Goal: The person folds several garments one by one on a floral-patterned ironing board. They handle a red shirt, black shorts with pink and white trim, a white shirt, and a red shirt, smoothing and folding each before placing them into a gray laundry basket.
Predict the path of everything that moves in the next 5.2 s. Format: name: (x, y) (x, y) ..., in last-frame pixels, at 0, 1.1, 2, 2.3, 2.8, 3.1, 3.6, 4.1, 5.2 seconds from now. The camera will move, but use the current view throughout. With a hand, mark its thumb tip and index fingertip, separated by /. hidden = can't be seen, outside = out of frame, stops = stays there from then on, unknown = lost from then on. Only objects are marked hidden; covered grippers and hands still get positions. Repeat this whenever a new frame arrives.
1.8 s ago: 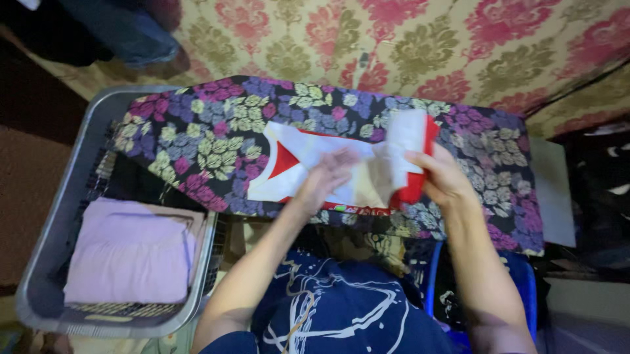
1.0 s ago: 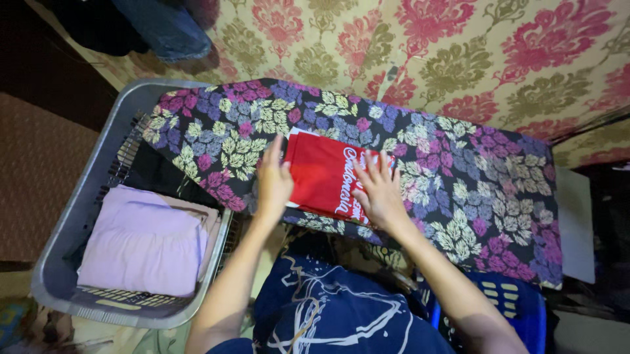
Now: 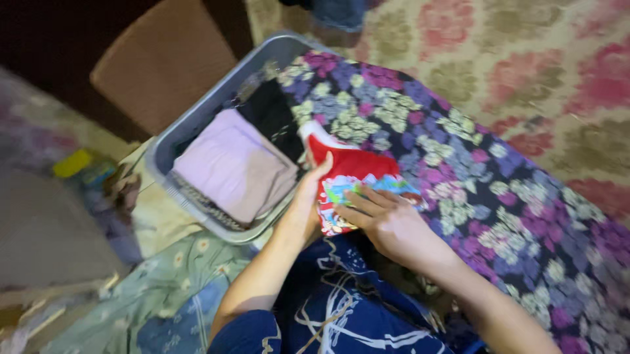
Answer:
red and white printed shirt: (354, 179) (235, 149) stops
black garment with pink and white trim: hidden hidden outside outside outside outside outside outside (502, 178)
left hand: (325, 157)/(349, 161) (273, 124)/(246, 109) outside outside outside outside outside outside (476, 43)/(464, 49)
right hand: (366, 225)/(341, 207) (374, 152)/(372, 128) outside outside outside outside outside outside (627, 240)/outside

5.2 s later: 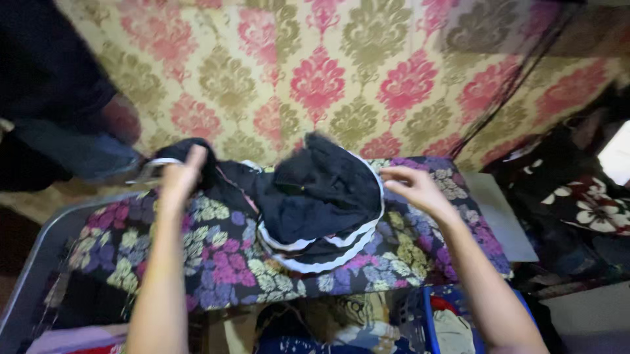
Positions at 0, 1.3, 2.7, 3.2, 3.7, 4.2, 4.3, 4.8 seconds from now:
black garment with pink and white trim: (310, 202) (310, 204) (313, 207) (313, 207) (309, 205) (312, 206) (310, 210) (333, 219)
left hand: (201, 147)/(201, 152) (241, 148)/(240, 141) (295, 207)/(302, 201) (299, 207)/(297, 204) (288, 188)/(289, 191) (315, 205)/(310, 204) (313, 187)/(311, 190) (319, 195)/(306, 170)
right hand: (386, 187)/(382, 172) (402, 203)/(408, 204) (351, 223)/(343, 208) (353, 222)/(346, 209) (351, 228)/(344, 209) (341, 239)/(335, 205) (333, 235)/(327, 201) (386, 150)/(357, 153)

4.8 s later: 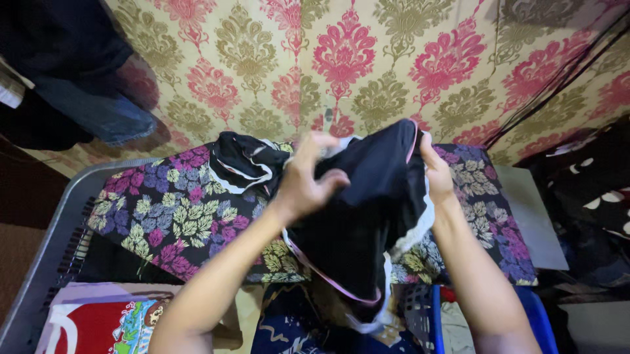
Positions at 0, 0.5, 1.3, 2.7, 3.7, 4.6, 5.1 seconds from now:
black garment with pink and white trim: (356, 206) (345, 183) (390, 183) (420, 205) (413, 215) (396, 207) (397, 221)
left hand: (344, 179)/(332, 151) (325, 96)/(320, 94) (374, 185)/(371, 164) (384, 121)/(386, 125) (379, 197)/(390, 181) (390, 132)/(393, 133) (421, 162)/(415, 119)
right hand: (426, 134)/(391, 134) (413, 138)/(418, 111) (485, 129)/(444, 110) (597, 220)/(557, 194) (553, 209)/(529, 190) (423, 166)/(418, 164) (468, 140)/(415, 127)

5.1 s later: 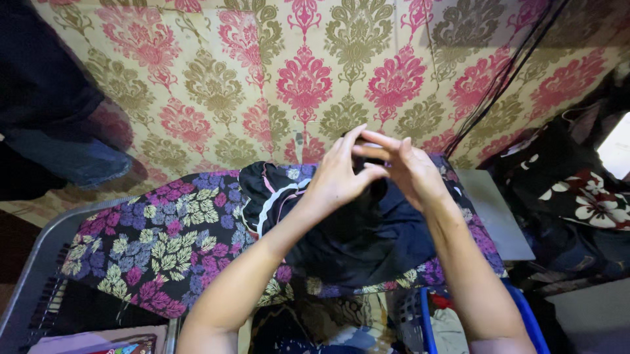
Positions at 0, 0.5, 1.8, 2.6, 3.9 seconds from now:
black garment with pink and white trim: (359, 224) (341, 211) (297, 201) (294, 150) (309, 198)
left hand: (374, 167)/(362, 130) (226, 116)/(232, 108) (85, 146)/(84, 142) outside (97, 184)/(116, 158)
right hand: (406, 142)/(364, 137) (401, 192)/(401, 176) (396, 182)/(390, 168) (547, 72)/(543, 54) (506, 91)/(503, 86)

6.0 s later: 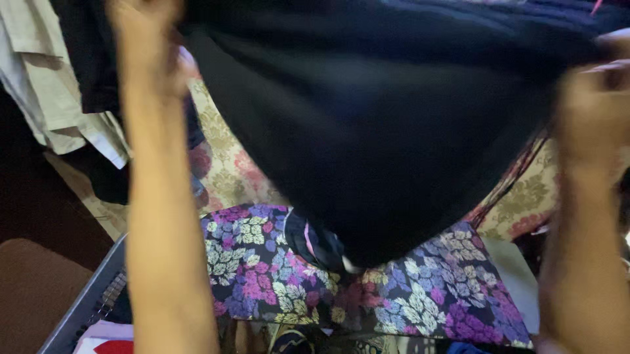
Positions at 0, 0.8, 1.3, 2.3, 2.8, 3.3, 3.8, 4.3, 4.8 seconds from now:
black garment with pink and white trim: (369, 118) (347, 95) (335, 97) (330, 138) (332, 138) (328, 135) (325, 145) (326, 137) (330, 265)
left hand: (220, 37)/(204, 12) (206, 24)/(194, 11) (218, 58)/(211, 45) (242, 105)/(250, 92) (243, 96)/(249, 82) (227, 84)/(236, 66) (231, 110)/(240, 94) (230, 94)/(233, 81) (189, 288)/(213, 287)
right hand: (558, 65)/(562, 52) (513, 55)/(512, 52) (464, 70)/(470, 69) (421, 118)/(419, 114) (431, 116)/(427, 112) (437, 114)/(436, 112) (424, 130)/(420, 129) (434, 119)/(428, 112) (477, 286)/(474, 284)

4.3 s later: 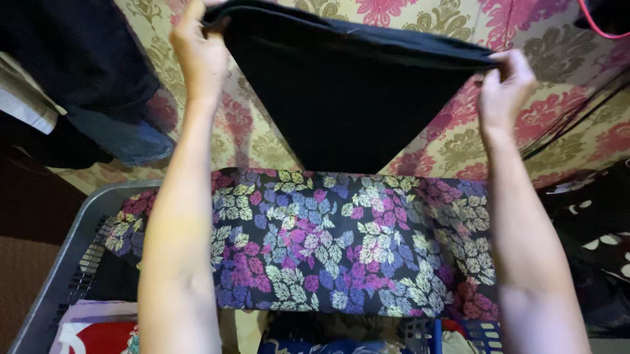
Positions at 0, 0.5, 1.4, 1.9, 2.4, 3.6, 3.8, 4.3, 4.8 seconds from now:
black garment with pink and white trim: (349, 90) (350, 268) (324, 226) (299, 229) (287, 210) (323, 215) (325, 218) (328, 219) (323, 217)
left hand: (220, 22)/(223, 0) (177, 305)/(206, 304) (202, 155)/(203, 140) (257, 173)/(234, 133) (249, 122)/(242, 104) (193, 236)/(192, 231) (190, 232)/(190, 228) (186, 232)/(182, 230) (182, 230)/(179, 228)
right hand: (495, 71)/(490, 60) (517, 294)/(511, 288) (424, 197)/(419, 184) (336, 176)/(331, 153) (355, 247)/(352, 229) (420, 266)/(426, 252) (450, 252)/(452, 256) (406, 231)/(406, 225) (402, 288)/(400, 275)

